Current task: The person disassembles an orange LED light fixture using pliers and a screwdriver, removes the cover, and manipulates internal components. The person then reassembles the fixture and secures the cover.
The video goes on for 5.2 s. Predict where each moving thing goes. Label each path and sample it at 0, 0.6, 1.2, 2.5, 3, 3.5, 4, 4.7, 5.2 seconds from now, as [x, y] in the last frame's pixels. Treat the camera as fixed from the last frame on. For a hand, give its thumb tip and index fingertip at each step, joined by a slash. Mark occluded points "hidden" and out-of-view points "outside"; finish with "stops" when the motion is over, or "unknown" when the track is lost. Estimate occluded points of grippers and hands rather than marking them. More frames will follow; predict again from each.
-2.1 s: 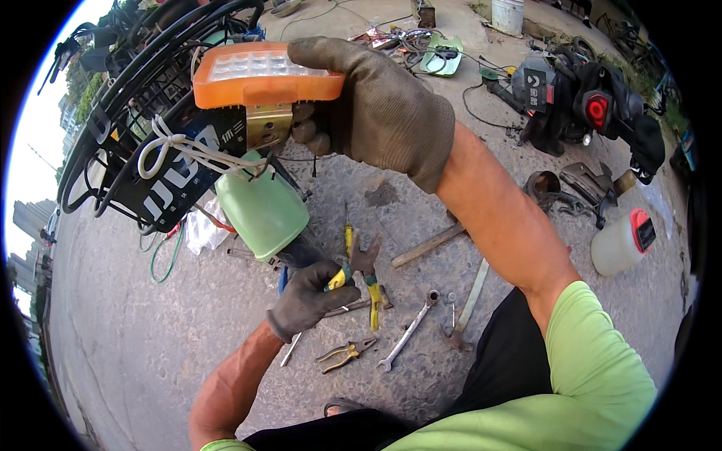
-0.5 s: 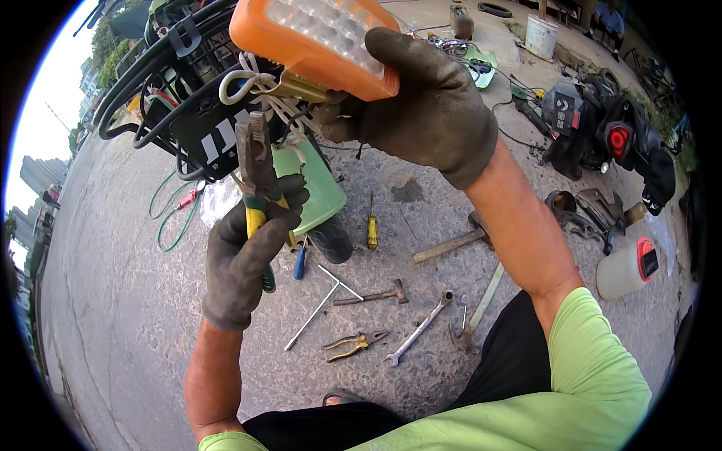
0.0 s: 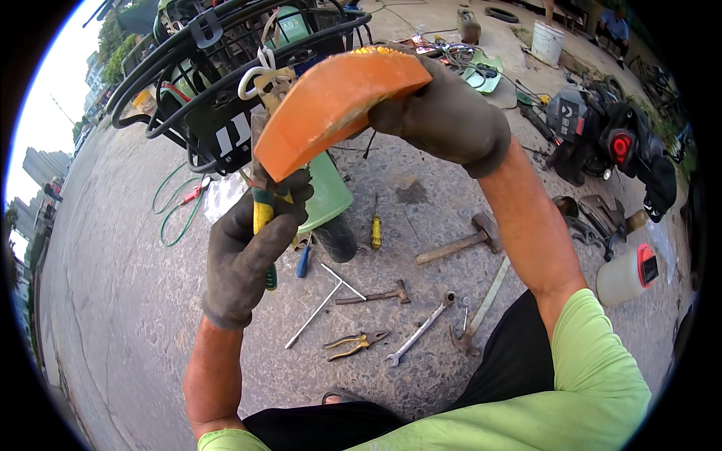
orange LED light fixture: [333, 104] [318, 123] [271, 139] [261, 146] stops
pliers with green and yellow handles: [264, 194] [235, 184] [203, 200] [222, 224] [247, 221] [350, 308] [346, 319] [331, 317] [325, 317]
left hand: [293, 217]/[303, 194] [259, 205]/[260, 188] [226, 210]/[230, 192] [242, 230]/[242, 208] [266, 243]/[270, 231] [349, 321]/[342, 311] [341, 332]/[334, 324] [328, 329]/[321, 323] [320, 329]/[314, 323]
right hand: [370, 127]/[334, 79] [334, 117]/[311, 78] [302, 135]/[284, 94] [290, 141]/[275, 96] [289, 138]/[272, 101] [281, 136]/[276, 94] [285, 134]/[279, 93] stops

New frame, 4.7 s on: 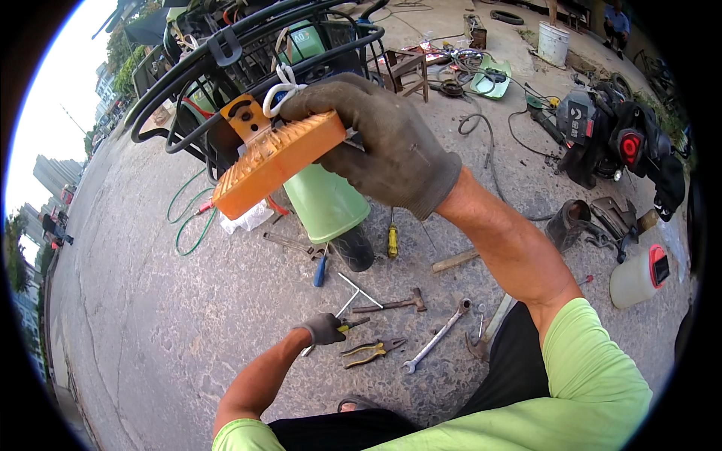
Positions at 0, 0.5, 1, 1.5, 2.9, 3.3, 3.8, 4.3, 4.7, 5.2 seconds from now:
orange LED light fixture: [279, 161] [280, 163] [280, 165] [282, 168] [403, 221] [395, 220] [396, 225] [418, 193] [422, 195] [419, 204]
pliers with green and yellow handles: [347, 326] [341, 325] [338, 326] [337, 327] [317, 239] [326, 238] [332, 225] [342, 232] [361, 269] [361, 271]
left hand: [344, 338]/[337, 332] [336, 338]/[330, 332] [333, 339]/[328, 331] [333, 339]/[326, 332] [310, 285]/[318, 245] [321, 269]/[318, 249] [311, 258]/[318, 238] [328, 274]/[334, 241] [350, 324]/[376, 281] [350, 327]/[376, 287]
right hand: [306, 149]/[298, 111] [307, 150]/[299, 113] [309, 149]/[300, 114] [314, 151]/[300, 115] [410, 199]/[387, 188] [399, 201]/[373, 178] [428, 160]/[369, 200] [441, 164]/[387, 179] [445, 209]/[389, 176] [442, 242]/[382, 176]

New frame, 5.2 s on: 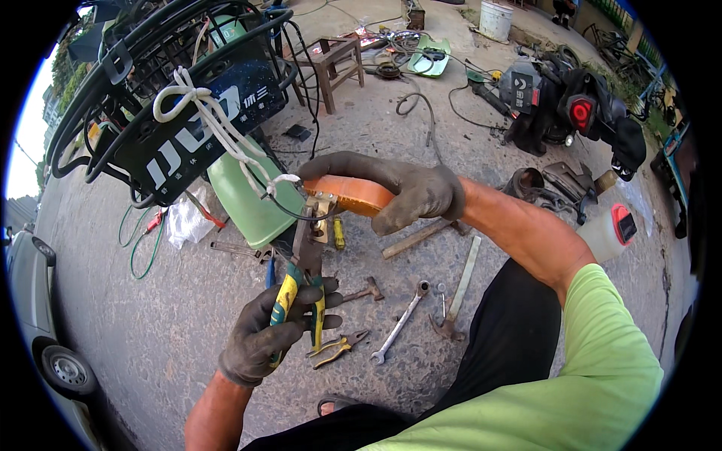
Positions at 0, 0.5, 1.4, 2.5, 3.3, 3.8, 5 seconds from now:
orange LED light fixture: [350, 195] [352, 204] [335, 208] [342, 202] [336, 204] [324, 199] [224, 160]
pliers with green and yellow handles: [299, 274] [303, 270] [314, 260] [311, 250] [314, 247] [294, 244] [320, 328]
left hand: [299, 335]/[318, 289] [316, 312]/[311, 281] [344, 289]/[343, 262] [338, 286]/[338, 250] [343, 277]/[343, 255] [321, 283]/[334, 251] [327, 301]/[321, 293]
right hand: [379, 234]/[308, 169] [335, 216]/[304, 186] [333, 210]/[286, 173] [326, 179]/[294, 163] [329, 175]/[292, 161] [344, 138]/[289, 153] [257, 131]/[250, 112]

